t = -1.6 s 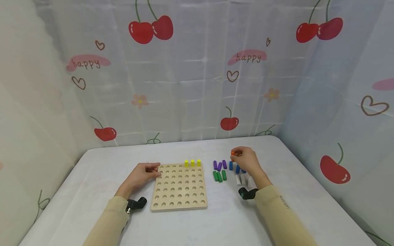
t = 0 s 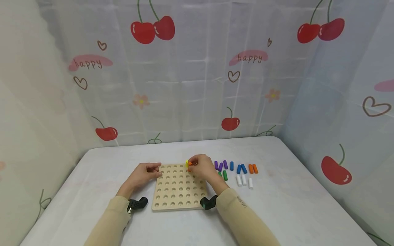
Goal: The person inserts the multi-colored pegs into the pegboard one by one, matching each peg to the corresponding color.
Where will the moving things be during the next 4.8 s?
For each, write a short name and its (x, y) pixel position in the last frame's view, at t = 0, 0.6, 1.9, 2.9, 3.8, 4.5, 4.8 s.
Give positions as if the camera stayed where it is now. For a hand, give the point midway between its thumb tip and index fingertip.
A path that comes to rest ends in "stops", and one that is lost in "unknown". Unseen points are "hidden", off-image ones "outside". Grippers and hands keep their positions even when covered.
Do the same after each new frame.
right hand: (190, 166) (188, 165) (207, 166) (240, 162) (256, 164) (258, 167) (259, 166)

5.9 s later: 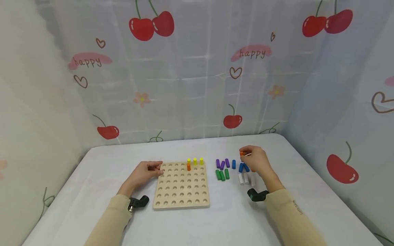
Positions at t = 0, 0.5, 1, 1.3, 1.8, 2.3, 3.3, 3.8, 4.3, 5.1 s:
orange peg: (242, 154) (223, 154) (203, 158) (199, 161) (196, 164) (196, 165) stops
right hand: (242, 154) (223, 155) (204, 158) (199, 162) (197, 165) (197, 165) (203, 161) (223, 156) (241, 156) (254, 163)

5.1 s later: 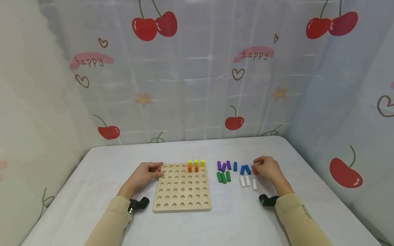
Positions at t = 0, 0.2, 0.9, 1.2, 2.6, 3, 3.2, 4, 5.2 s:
orange peg: (255, 170) (255, 169) (254, 164) (249, 157) (205, 163) (204, 165) (203, 167) stops
right hand: (256, 165) (256, 166) (255, 163) (250, 158) (205, 163) (203, 166) (204, 167) (210, 163) (250, 171)

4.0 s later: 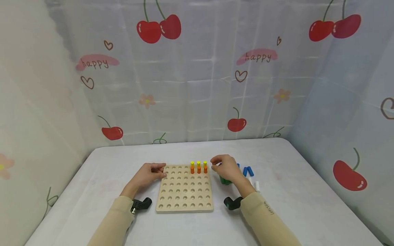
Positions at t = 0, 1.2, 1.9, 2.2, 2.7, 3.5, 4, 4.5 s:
white peg: (257, 186) (257, 186) (257, 187) (257, 188) (257, 187) (248, 170) (235, 166) (220, 163)
right hand: (213, 164) (252, 173) (256, 183) (256, 183) (257, 183) (248, 171) (236, 166) (220, 164)

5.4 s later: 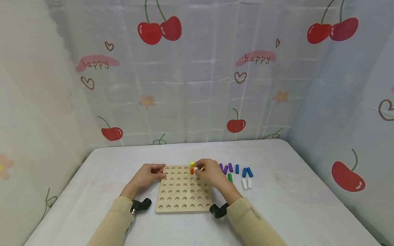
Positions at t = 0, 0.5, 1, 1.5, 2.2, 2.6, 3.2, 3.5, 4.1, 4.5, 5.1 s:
white peg: (249, 183) (249, 183) (249, 183) (249, 183) (249, 183) (249, 183) (249, 183) (249, 184) (250, 183) (249, 175) (238, 169)
right hand: (196, 169) (192, 172) (192, 173) (198, 172) (221, 172) (236, 172) (249, 177) (249, 180) (252, 182) (251, 175) (238, 168)

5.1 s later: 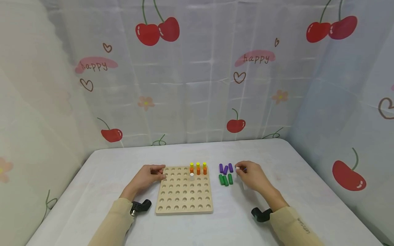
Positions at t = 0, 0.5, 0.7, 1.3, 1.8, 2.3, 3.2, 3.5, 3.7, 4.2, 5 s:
white peg: (238, 169) (222, 169) (213, 170) (200, 174) stops
white peg: (245, 187) (245, 187) (245, 187) (245, 187) (245, 187) (245, 187) hidden hidden hidden (244, 185) (242, 177)
right hand: (238, 169) (222, 169) (213, 170) (200, 173) (199, 175) (204, 174) (226, 176) (236, 176) (240, 176) (244, 181) (243, 178)

